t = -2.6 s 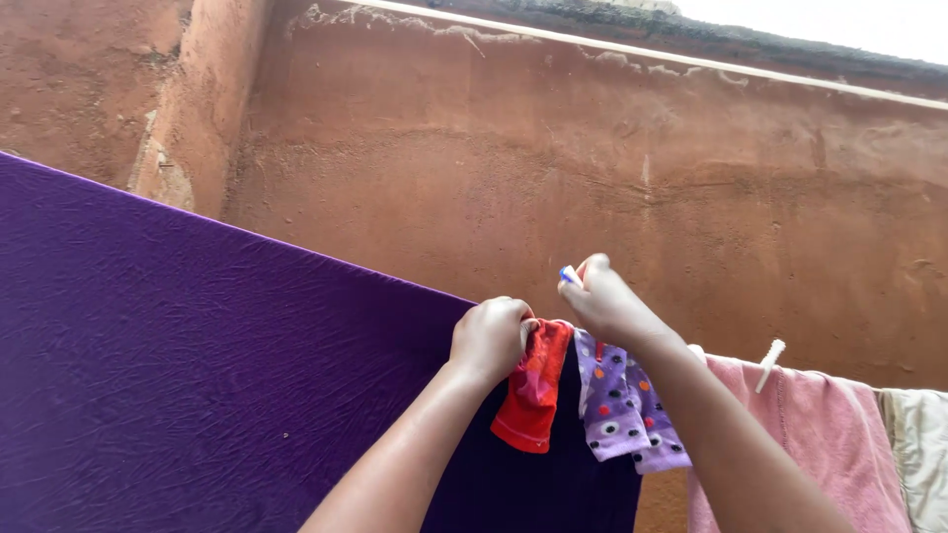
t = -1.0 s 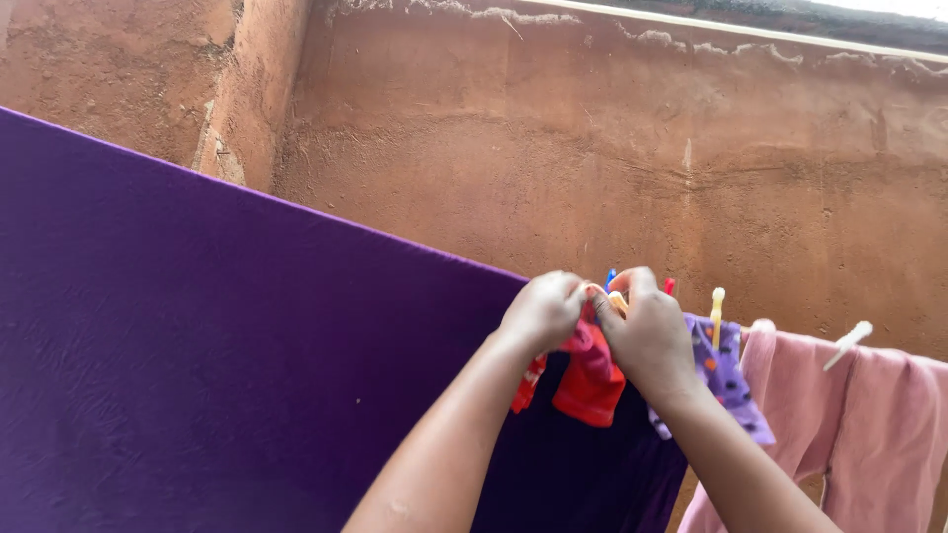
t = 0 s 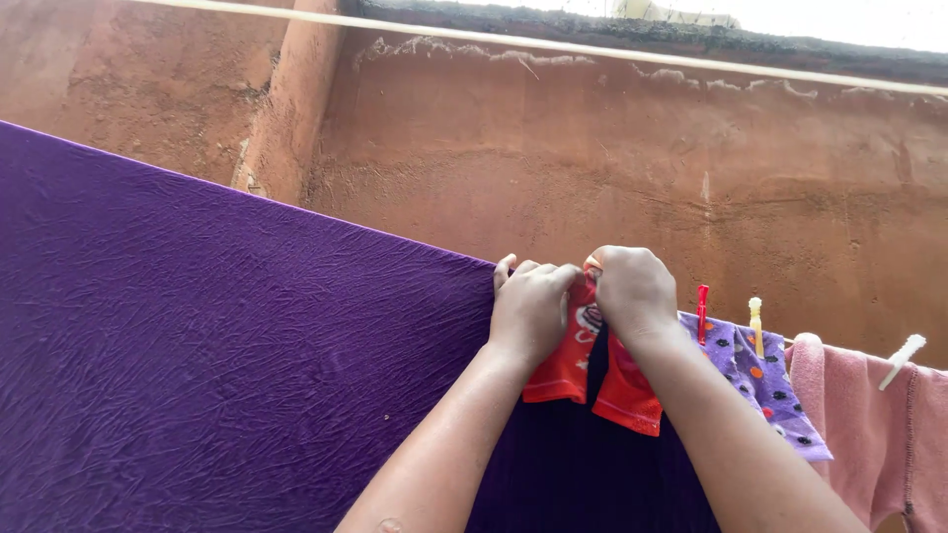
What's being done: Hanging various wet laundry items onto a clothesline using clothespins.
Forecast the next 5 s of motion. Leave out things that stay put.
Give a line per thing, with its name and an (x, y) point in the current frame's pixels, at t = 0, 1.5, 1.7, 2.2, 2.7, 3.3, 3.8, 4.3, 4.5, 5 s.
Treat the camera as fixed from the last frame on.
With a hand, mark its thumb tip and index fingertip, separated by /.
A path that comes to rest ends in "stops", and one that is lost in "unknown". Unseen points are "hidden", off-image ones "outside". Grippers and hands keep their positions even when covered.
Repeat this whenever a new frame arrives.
red sock with printed picture: (567, 348) (581, 392) (610, 393) hidden hidden hidden hidden hidden hidden hidden
cream clothespin: (594, 264) (584, 319) hidden hidden hidden hidden hidden hidden hidden hidden
left hand: (562, 287)/(578, 277) (563, 338)/(557, 329) (609, 461)/(598, 411) unknown
right hand: (590, 267)/(589, 266) (611, 434)/(627, 384) outside unknown

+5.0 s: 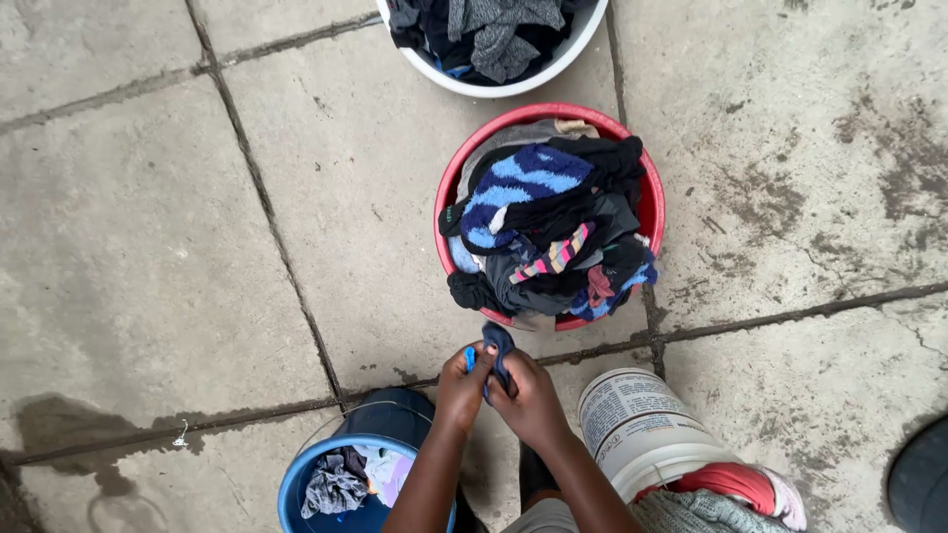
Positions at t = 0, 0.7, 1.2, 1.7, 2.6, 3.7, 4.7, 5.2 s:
navy socks with light blue trim: (499, 352) (497, 307) (481, 349) (511, 339) hidden hidden (513, 278) (465, 287)
light blue clothespin: (470, 358) (463, 320) (445, 324) (488, 332) hidden (568, 360) (503, 279) (450, 292)
fuzzy blue striped sock: (518, 190) (518, 190) (518, 190) (518, 190) (544, 171) (598, 315) (620, 307) (662, 294)
bunch of black socks: (581, 192) (581, 192) (581, 192) (581, 192) (592, 201) (607, 248) (646, 262) (691, 252)
left hand: (486, 349)/(488, 345) (495, 310)/(493, 300) (469, 308)/(473, 299) (509, 341)/(517, 338) (541, 240)/(493, 173) (569, 362)/(569, 331) (544, 274)/(514, 259) (485, 283)/(483, 283)
right hand: (490, 378)/(498, 366) (513, 330)/(512, 320) (527, 283)/(535, 272) (512, 371)/(511, 355) (613, 296)/(626, 291) (629, 291)/(653, 270) (662, 290)/(654, 268) (700, 278)/(672, 259)

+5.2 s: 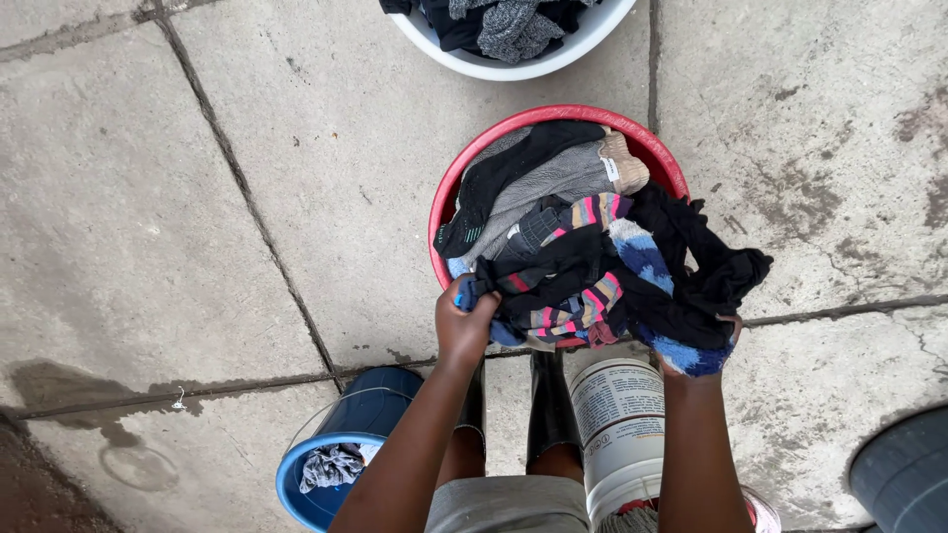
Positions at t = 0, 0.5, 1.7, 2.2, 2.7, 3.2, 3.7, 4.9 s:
dark patterned sock with gray cuff: hidden hidden hidden (544, 326) (549, 354) outside outside hidden
blue-gray patterned sock: hidden hidden hidden hidden (482, 503) outside outside hidden
navy socks with light blue trim: (474, 293) (482, 299) (536, 355) (500, 362) (462, 446) outside outside hidden
teal blue clothespin: hidden hidden (674, 285) (611, 360) (545, 438) outside outside hidden
light blue clothespin: (459, 301) (448, 276) (519, 326) (465, 347) (438, 438) outside outside hidden
fuzzy blue striped sock: (670, 308) (666, 310) (601, 219) (601, 219) (601, 219) (601, 219) hidden hidden
bunch of black socks: (704, 266) (685, 254) (663, 199) (663, 199) (663, 199) hidden hidden hidden
left hand: (495, 294)/(492, 292) (476, 265)/(481, 265) (548, 319)/(540, 301) (501, 335)/(500, 330) (486, 455)/(489, 435) outside outside unknown
right hand: (709, 298)/(684, 275) (711, 288)/(688, 265) (632, 262)/(664, 246) (591, 326)/(629, 313) (542, 373)/(526, 350) outside outside unknown

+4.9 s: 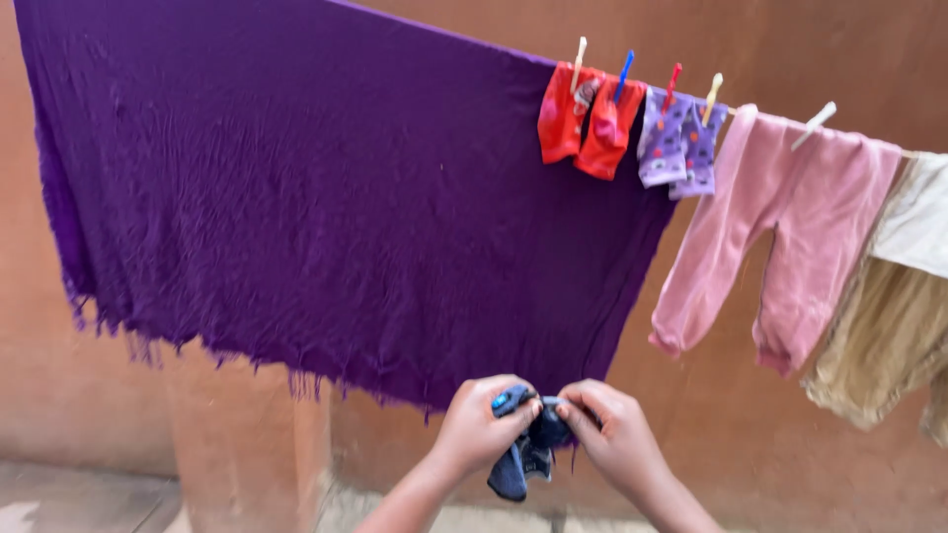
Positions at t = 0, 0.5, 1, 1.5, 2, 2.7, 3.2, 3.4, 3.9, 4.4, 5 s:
dark patterned sock with gray cuff: (547, 432) (543, 85) (529, 88) (527, 102) (527, 105) (521, 106) (558, 72) stops
blue-gray patterned sock: (510, 471) (519, 111) (504, 96) (505, 107) (502, 110) (503, 111) (534, 37) (541, 36) (527, 55) (527, 29) (511, 51)
navy socks with light blue trim: (512, 400) (525, 4) (523, 16) (520, 26) (521, 36) (518, 33) (477, 23) (453, 90) outside outside hidden
teal blue clothespin: hidden hidden hidden outside (492, 4) (492, 24) outside stops
light blue clothespin: (501, 403) (514, 8) (520, 9) (514, 26) (514, 36) (512, 32) outside (451, 44) outside outside hidden
left hand: (539, 405)/(534, 401) (545, 20)/(527, 27) (524, 11)/(526, 15) (512, 42)/(517, 52) (523, 45)/(523, 51) (523, 41)/(523, 47) outside (494, 43)/(490, 71) (507, 14)/(478, 0) outside outside
right hand: (560, 407)/(566, 404) (574, 15)/(578, 10) (554, 9)/(574, 4) (561, 20)/outside (536, 31)/(538, 11) (532, 21)/outside (550, 41)/(552, 50) (561, 12)/(566, 12) outside outside outside

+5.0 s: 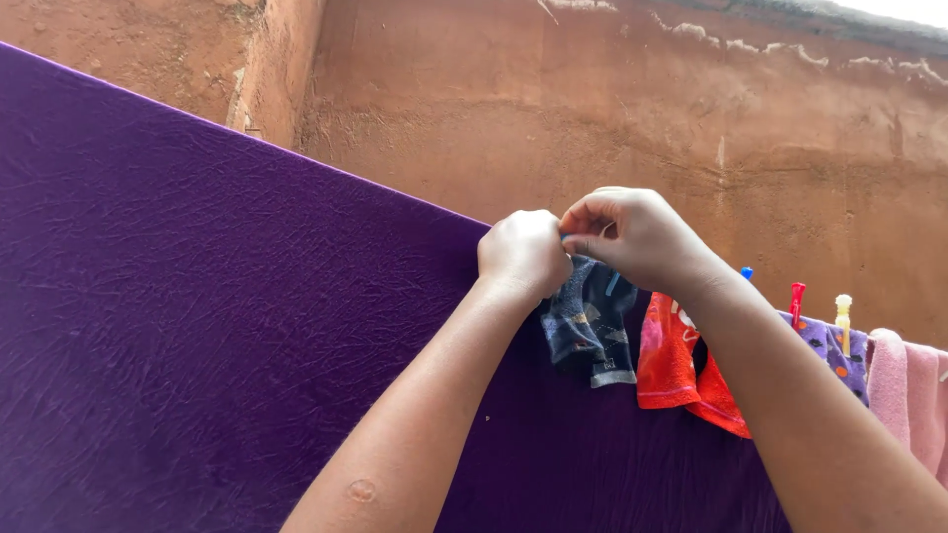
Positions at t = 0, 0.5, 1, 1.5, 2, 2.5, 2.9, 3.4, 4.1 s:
blue-gray patterned sock: (567, 315) (561, 315) (558, 315) (555, 344) (538, 180) stops
navy socks with light blue trim: hidden hidden (533, 309) (590, 361) (677, 438) hidden hidden hidden hidden
light blue clothespin: hidden hidden (583, 241) (562, 280) hidden hidden hidden hidden hidden
left hand: (554, 261)/(550, 252) (555, 259)/(546, 249) (542, 265)/(555, 266) (539, 285)/(543, 280) (691, 435)/(704, 382) unknown
right hand: (566, 237)/(563, 230) (560, 243)/(558, 225) (609, 210)/(618, 225) (567, 258)/(581, 266) outside unknown

